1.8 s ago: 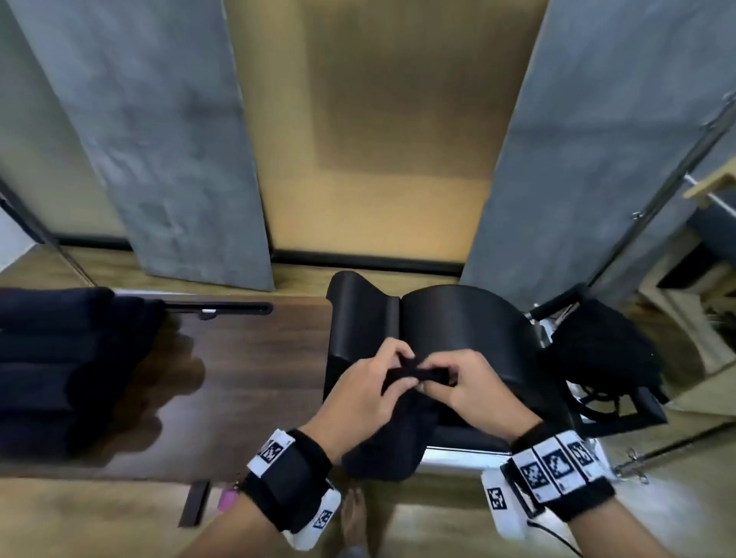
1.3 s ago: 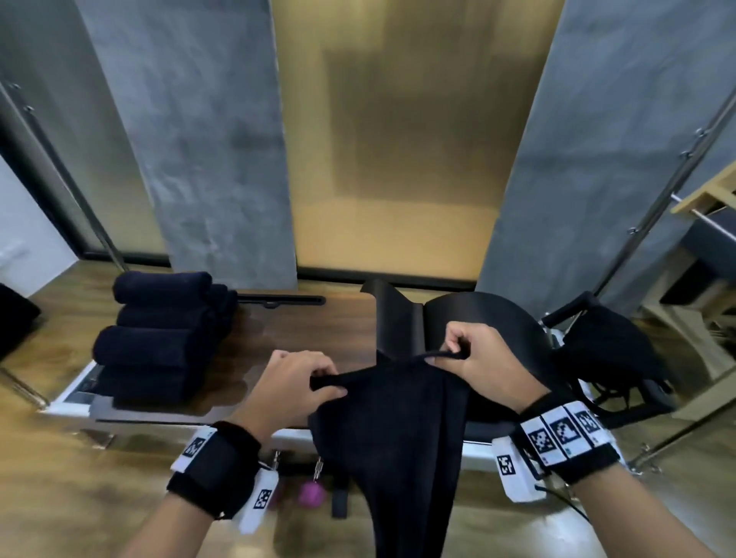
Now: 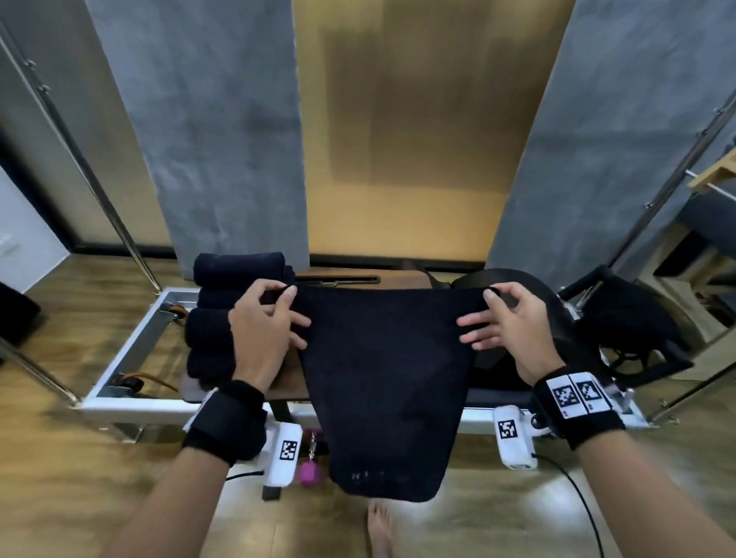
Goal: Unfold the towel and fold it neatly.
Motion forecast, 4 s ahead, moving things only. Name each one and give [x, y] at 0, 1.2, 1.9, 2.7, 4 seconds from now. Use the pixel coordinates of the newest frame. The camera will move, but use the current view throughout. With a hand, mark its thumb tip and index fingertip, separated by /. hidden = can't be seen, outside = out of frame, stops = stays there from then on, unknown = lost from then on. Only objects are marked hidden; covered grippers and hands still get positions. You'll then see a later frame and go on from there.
dark navy towel with white logo: [385, 385] [379, 339] [370, 338] [375, 346] [376, 340]
left hand: [290, 287]/[290, 289] [329, 274]/[316, 266] [324, 356]/[323, 355] [326, 350]/[324, 360] [318, 351]/[313, 349]
right hand: [487, 292]/[486, 293] [419, 272]/[422, 266] [412, 337]/[414, 334] [437, 356]/[442, 363] [437, 351]/[442, 344]

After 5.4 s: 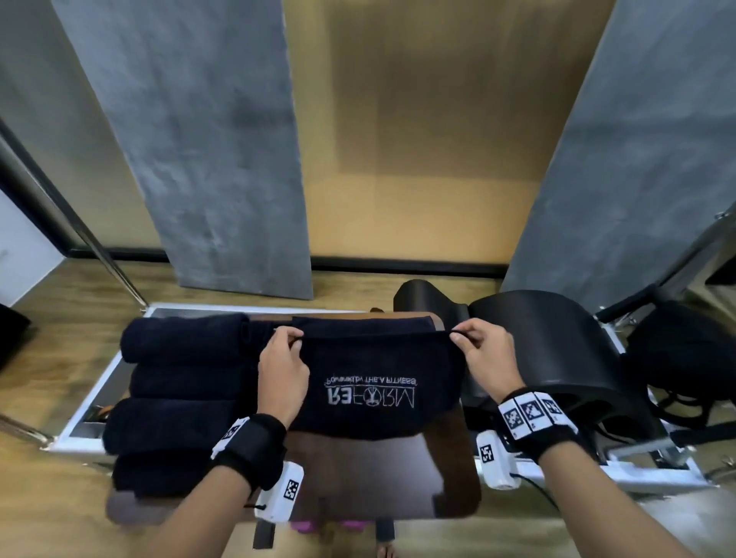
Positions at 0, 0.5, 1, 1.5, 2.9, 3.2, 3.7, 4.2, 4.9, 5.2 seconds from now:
dark navy towel with white logo: [374, 380] [375, 370] [369, 369] [369, 374] [374, 370] [377, 352] [377, 411] [372, 416] [358, 373] [360, 403]
left hand: [293, 346]/[300, 337] [304, 325]/[304, 324] [307, 322]/[305, 313] [310, 342]/[311, 344] [288, 344]/[293, 340] [265, 328]/[254, 331] [217, 310]/[203, 318] [189, 367]/[190, 366] [203, 322]/[206, 321] [267, 411]/[258, 449]
right hand: [454, 337]/[453, 337] [427, 319]/[428, 319] [425, 329]/[425, 327] [434, 334]/[433, 333] [453, 308]/[446, 301] [496, 302]/[495, 305] [542, 288]/[541, 290] [548, 346]/[545, 350] [517, 303]/[513, 304] [485, 397]/[474, 416]

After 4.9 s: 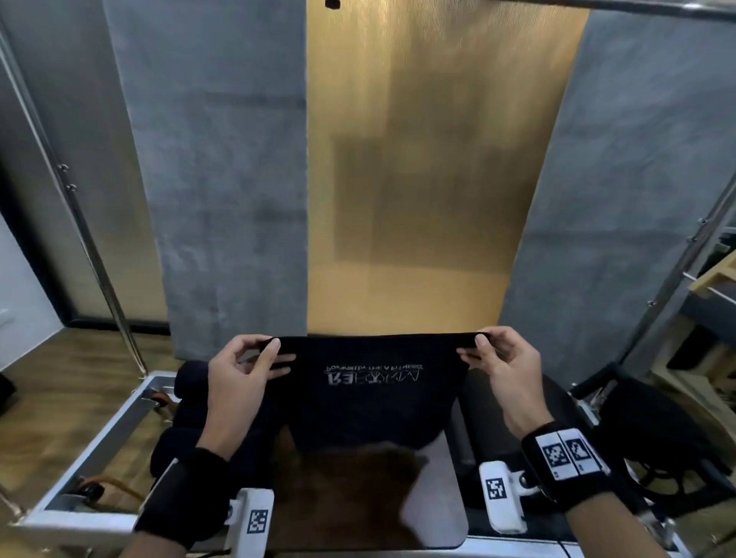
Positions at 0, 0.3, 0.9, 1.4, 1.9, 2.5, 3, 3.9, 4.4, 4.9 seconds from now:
dark navy towel with white logo: [374, 389] [369, 428] [379, 468] [382, 465] [380, 462] [375, 465] [375, 463] [368, 472] [370, 445] [368, 447]
left hand: [273, 347]/[273, 347] [296, 432]/[287, 465] [358, 450]/[352, 445] [367, 465]/[367, 403] [368, 465]/[369, 404] [369, 465]/[369, 402] [354, 475]/[354, 445] [318, 509]/[317, 515] [317, 404]/[315, 405] [379, 441]/[372, 451]
right hand: [479, 342]/[476, 342] [464, 422]/[457, 438] [448, 445]/[447, 450] [422, 405]/[419, 401] [416, 384]/[429, 398] [438, 378]/[436, 386] [416, 470]/[412, 463] [432, 512]/[431, 508] [420, 403]/[420, 399] [415, 418]/[405, 419]

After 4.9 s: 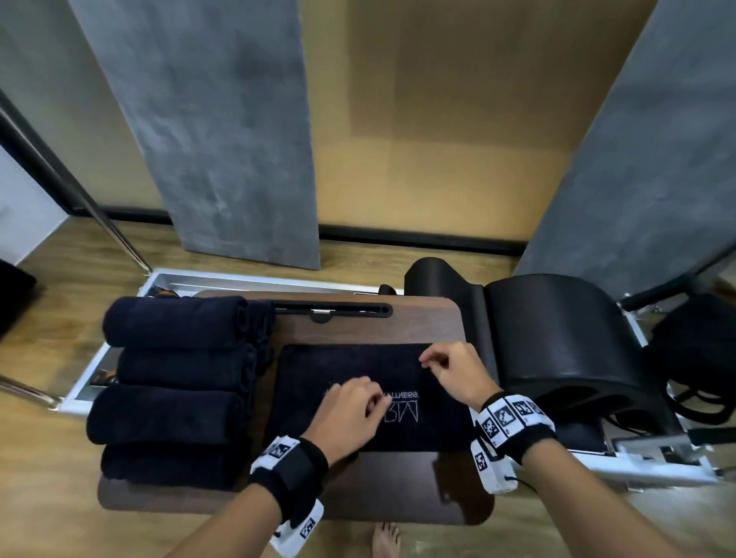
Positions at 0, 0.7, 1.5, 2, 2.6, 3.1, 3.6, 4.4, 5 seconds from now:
dark navy towel with white logo: [374, 397] [376, 412] [375, 426] [373, 418] [374, 413] [372, 403] [372, 398] [371, 392] [379, 395]
left hand: [387, 396]/[377, 405] [364, 490]/[363, 438] [320, 469]/[314, 493] [323, 446]/[317, 474] [335, 453]/[327, 454] [350, 457]/[355, 458] [359, 459]/[353, 440] [357, 445]/[347, 419] [344, 404]/[351, 401]
right hand: [435, 363]/[422, 365] [394, 522]/[384, 478] [392, 524]/[395, 481] [380, 514]/[403, 495] [409, 460]/[400, 462] [410, 452]/[401, 439] [400, 456]/[381, 444] [392, 466]/[387, 445] [396, 438]/[390, 406]

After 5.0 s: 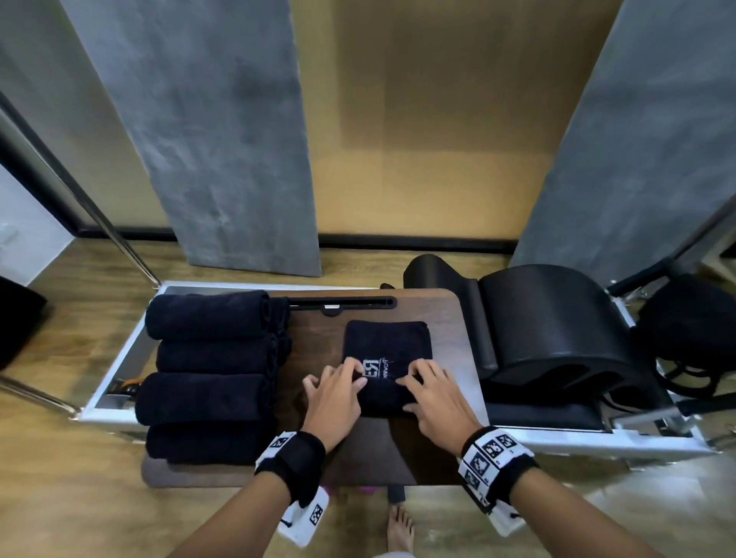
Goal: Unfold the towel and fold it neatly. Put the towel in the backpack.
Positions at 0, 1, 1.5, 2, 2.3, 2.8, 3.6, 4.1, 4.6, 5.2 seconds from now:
dark navy towel with white logo: [388, 368] [393, 340] [390, 345] [364, 325] [252, 332] [201, 351] stops
left hand: [357, 379]/[364, 376] [361, 319]/[350, 332] [363, 315]/[348, 330] [322, 298]/[303, 301] [185, 305]/[170, 307] [131, 338]/[153, 328] [439, 443]/[434, 441] outside outside outside
right hand: [405, 406]/[398, 379] [412, 328]/[421, 325] [415, 322]/[427, 333] [393, 316]/[402, 304] [274, 322]/[293, 303] [218, 342]/[251, 323] [466, 437]/[452, 436] outside outside outside

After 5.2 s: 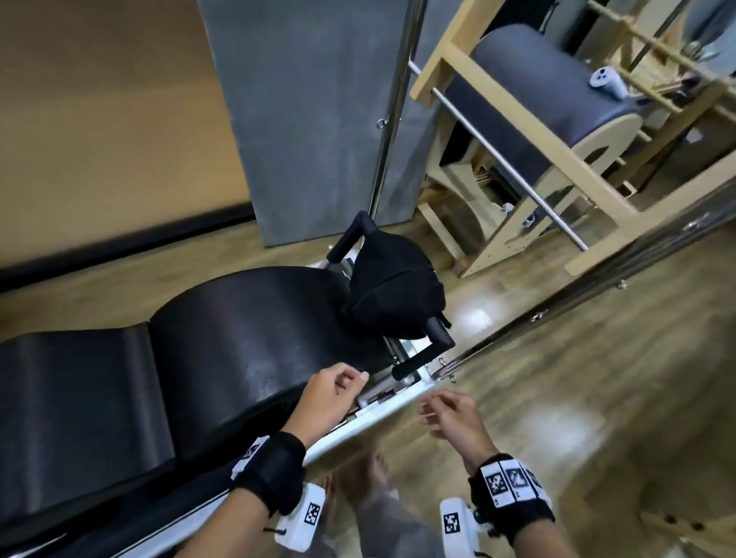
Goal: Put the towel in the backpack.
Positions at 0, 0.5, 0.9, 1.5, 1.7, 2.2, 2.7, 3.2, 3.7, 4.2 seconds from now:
black backpack: [393, 288] [389, 288] [389, 300] [384, 299] [371, 293] [297, 329] [250, 379] [198, 473] outside outside
left hand: [366, 375]/[363, 381] [370, 314]/[357, 308] [372, 308]/[364, 303] [344, 298]/[344, 288] [315, 309]/[315, 295] [237, 380]/[248, 327] [185, 449]/[181, 372] outside unknown
right hand: [427, 401]/[420, 405] [423, 281]/[422, 279] [421, 278]/[415, 270] [422, 267]/[434, 250] [432, 260]/[444, 233] [345, 353]/[331, 340] [288, 378]/[299, 354] [250, 444]/[223, 396] outside unknown

